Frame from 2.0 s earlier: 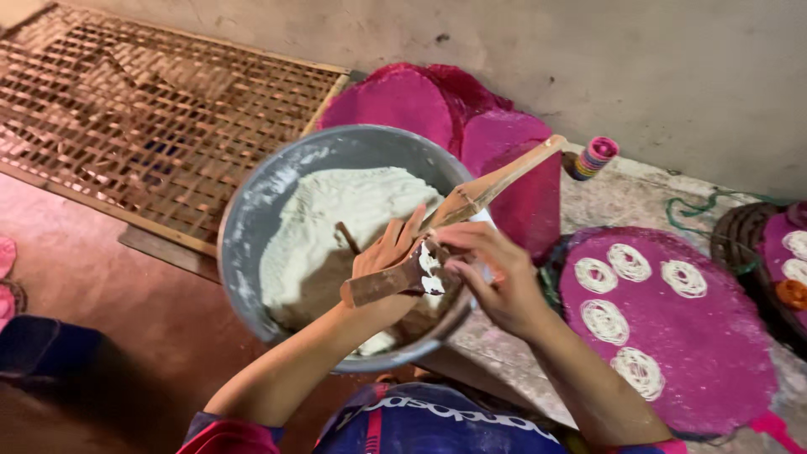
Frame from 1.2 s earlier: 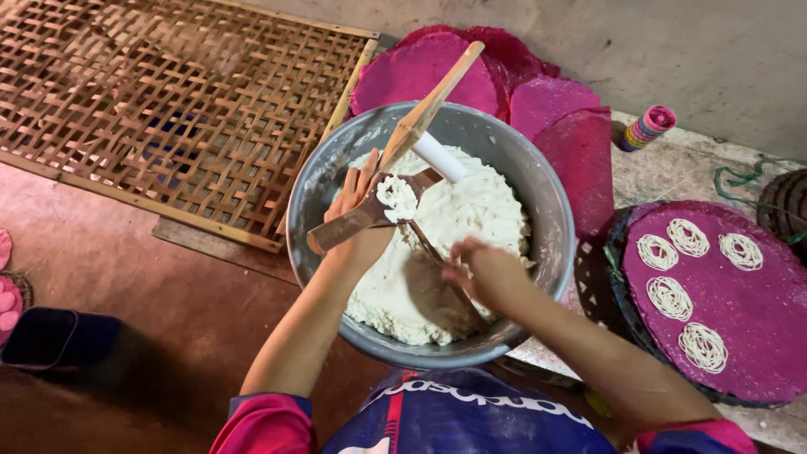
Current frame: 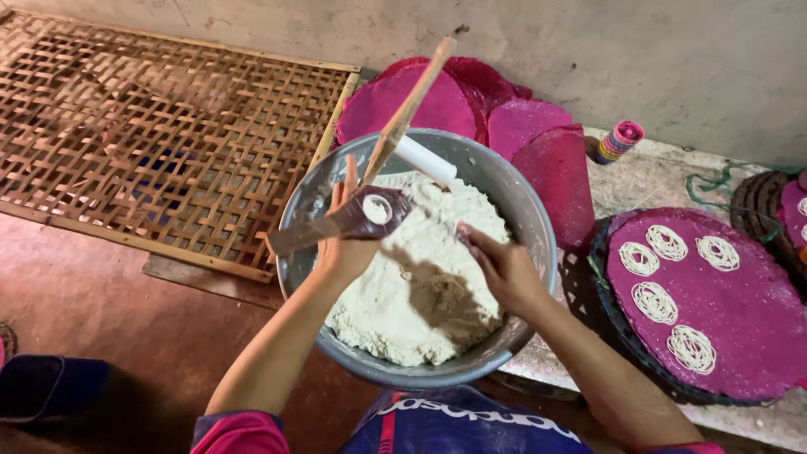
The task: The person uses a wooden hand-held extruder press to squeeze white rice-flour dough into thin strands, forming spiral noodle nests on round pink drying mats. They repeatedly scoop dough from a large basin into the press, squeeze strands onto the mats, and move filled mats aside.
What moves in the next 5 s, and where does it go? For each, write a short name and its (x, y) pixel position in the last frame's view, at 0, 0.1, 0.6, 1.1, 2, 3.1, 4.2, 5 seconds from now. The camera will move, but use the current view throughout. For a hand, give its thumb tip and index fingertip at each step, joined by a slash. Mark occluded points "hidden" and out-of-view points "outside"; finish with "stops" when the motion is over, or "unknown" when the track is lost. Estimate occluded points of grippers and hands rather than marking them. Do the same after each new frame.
wooden dough extruder press: (376, 199) (371, 194) (407, 255) (368, 204) (375, 244) (467, 275) outside (709, 270)
flat dark red dough stick: (464, 237) (454, 255) (470, 276) (443, 270) (454, 260) hidden (402, 293) (402, 293)
left hand: (381, 222)/(344, 163) (379, 214)/(338, 160) (412, 279)/(409, 238) (376, 229)/(345, 174) (400, 268)/(380, 226) (452, 313)/(453, 281) (774, 185)/outside (635, 188)/(647, 197)
right hand: (477, 256)/(472, 238) (466, 266)/(455, 242) (466, 293)/(459, 275) (457, 287)/(444, 267) (500, 282)/(477, 254) (558, 230)/(562, 157) outside/(786, 358) (749, 295)/(736, 336)

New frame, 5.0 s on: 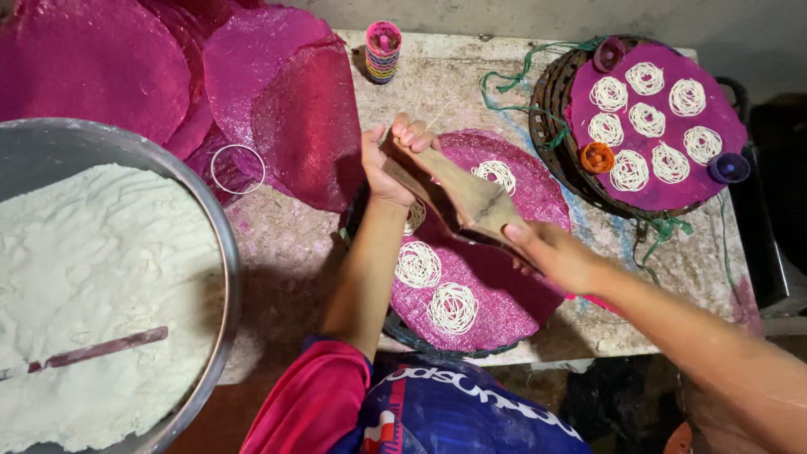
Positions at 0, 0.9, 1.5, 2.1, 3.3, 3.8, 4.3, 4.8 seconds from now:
wooden dough extruder press: (473, 208) (499, 195) (524, 198) (520, 246) (555, 252) (582, 265) (559, 265) (532, 274)
left hand: (378, 122)/(394, 132) (404, 107)/(439, 109) (455, 201)/(449, 171) (446, 160)/(463, 181) (490, 220)/(509, 242) (535, 294)/(540, 247) (559, 332)/(583, 298) (518, 203)/(524, 191)
right hand: (512, 229)/(516, 264) (538, 213)/(540, 248) (556, 233)/(543, 262) (556, 276)/(549, 303) (600, 287)/(589, 317) (598, 293)/(541, 318) (545, 301)/(535, 350) (565, 290)/(629, 252)

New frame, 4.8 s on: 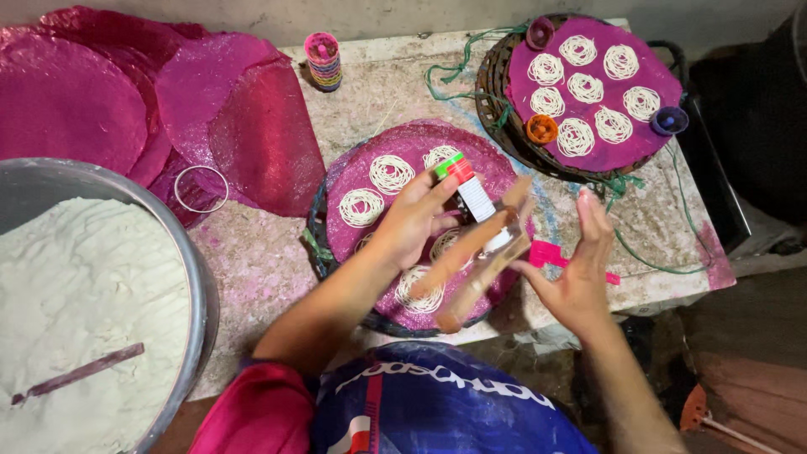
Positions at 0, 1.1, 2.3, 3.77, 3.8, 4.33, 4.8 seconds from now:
wooden dough extruder press: (485, 246) (594, 256) (490, 187) (471, 227) (477, 228) (491, 219) (492, 199)
left hand: (459, 179)/(467, 170) (461, 251)/(460, 244) (215, 248)/(177, 205) (380, 162)/(400, 179) (385, 164)/(404, 181) (444, 192)/(467, 215) (445, 229)/(447, 193)
right hand: (515, 256)/(565, 209) (590, 317)/(572, 294) (534, 231)/(483, 245) (508, 239)/(511, 250) (513, 240)/(516, 251) (528, 238)/(531, 244) (521, 248)/(528, 234)

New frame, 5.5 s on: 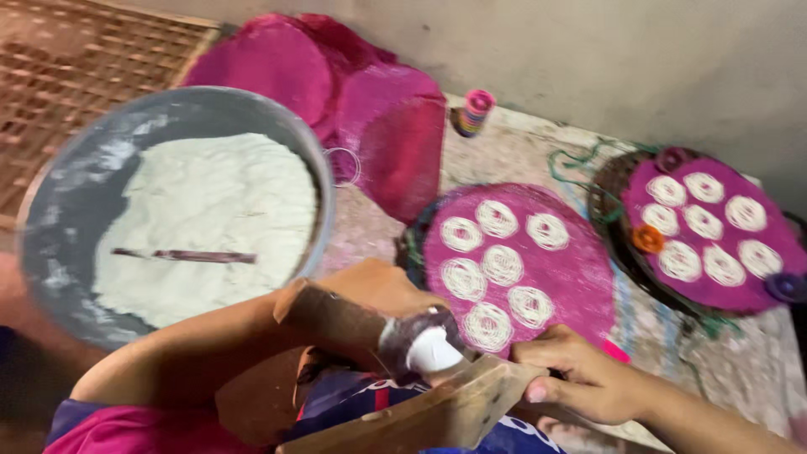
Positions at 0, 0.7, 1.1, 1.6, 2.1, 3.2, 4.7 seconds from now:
wooden dough extruder press: (435, 372) (145, 206) (76, 194) (83, 194) (98, 193) (164, 216) (151, 210)
flat dark red dough stick: (184, 255) (184, 255) (196, 245) (182, 240) (238, 230) (160, 218) (150, 217)
left hand: (401, 378)/(432, 335) (144, 243)/(153, 232) (103, 204)/(95, 194) (110, 203)/(94, 189) (120, 209)/(89, 165) (165, 246)/(180, 214) (149, 222)/(171, 191)
right hand: (533, 390)/(542, 387) (233, 203)/(216, 171) (239, 253)/(237, 247) (215, 247)/(205, 240) (275, 241)/(271, 236) (154, 236)/(151, 224) (177, 230)/(172, 221)

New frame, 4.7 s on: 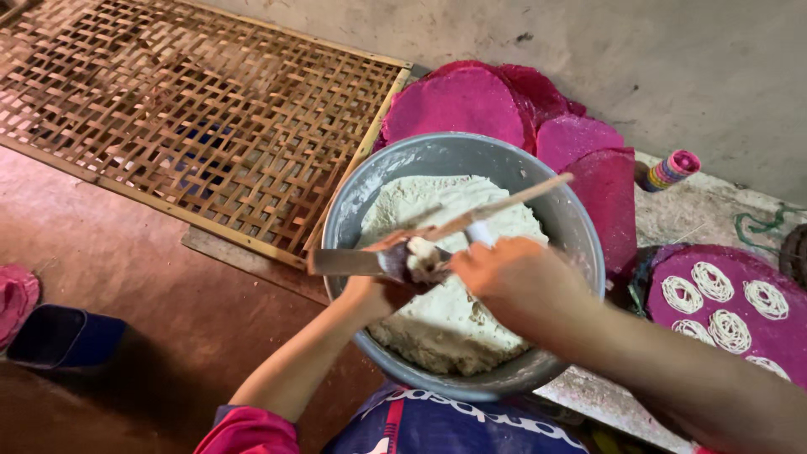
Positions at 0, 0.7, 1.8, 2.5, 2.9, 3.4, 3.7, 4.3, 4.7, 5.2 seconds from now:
wooden dough extruder press: (420, 252) (398, 246) (371, 211) (530, 281) (650, 397) (779, 397) outside outside outside outside
flat dark red dough stick: (451, 265) (479, 271) (450, 253) (398, 318) stops
round black basket tray with pink mat: (734, 328) (734, 328) (734, 328) (734, 328) (734, 328) (734, 328) (692, 346) (663, 339) (736, 345) (736, 345)
left hand: (427, 265)/(430, 234) (405, 268)/(406, 229) (389, 235)/(352, 168) (476, 326)/(500, 320) (606, 395)/(622, 373) (778, 422)/(760, 377) (633, 370)/(595, 321) (613, 262)/(624, 246) outside (775, 291)/(792, 296)
right hand: (488, 282)/(480, 273) (513, 286)/(479, 268) (462, 278)/(451, 249) (624, 257)/(566, 198) (720, 444)/(776, 439) outside outside/(801, 436) outside outside outside

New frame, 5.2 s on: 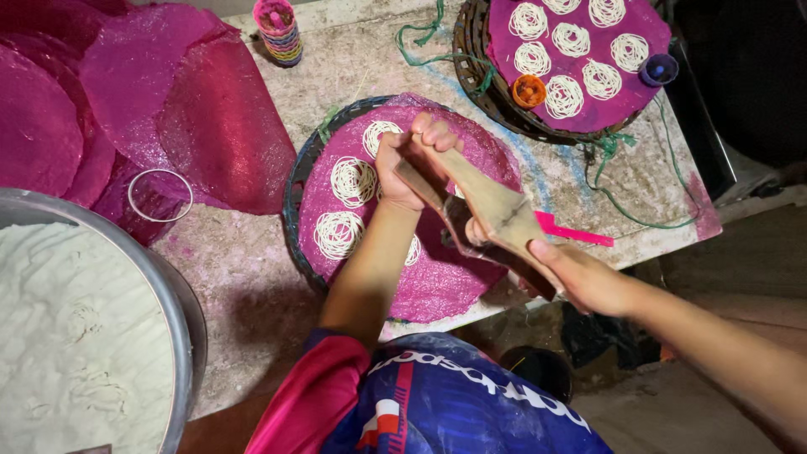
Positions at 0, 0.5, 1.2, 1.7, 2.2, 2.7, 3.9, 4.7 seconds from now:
wooden dough extruder press: (492, 221) (486, 216) (506, 202) (481, 236) (452, 268) (450, 268) (597, 226) (615, 243)
left hand: (400, 136)/(415, 131) (397, 123)/(412, 128) (434, 169)/(455, 197) (361, 198)/(405, 170) (333, 190)/(366, 203) (332, 192)/(365, 204) (290, 246)/(288, 221) (207, 160)/(164, 147)
right hand: (539, 245)/(524, 281) (535, 240)/(525, 286) (552, 227)/(537, 259) (538, 255)/(511, 294) (505, 280)/(505, 321) (503, 280)/(507, 324) (613, 276)/(567, 256) (618, 281)/(590, 252)

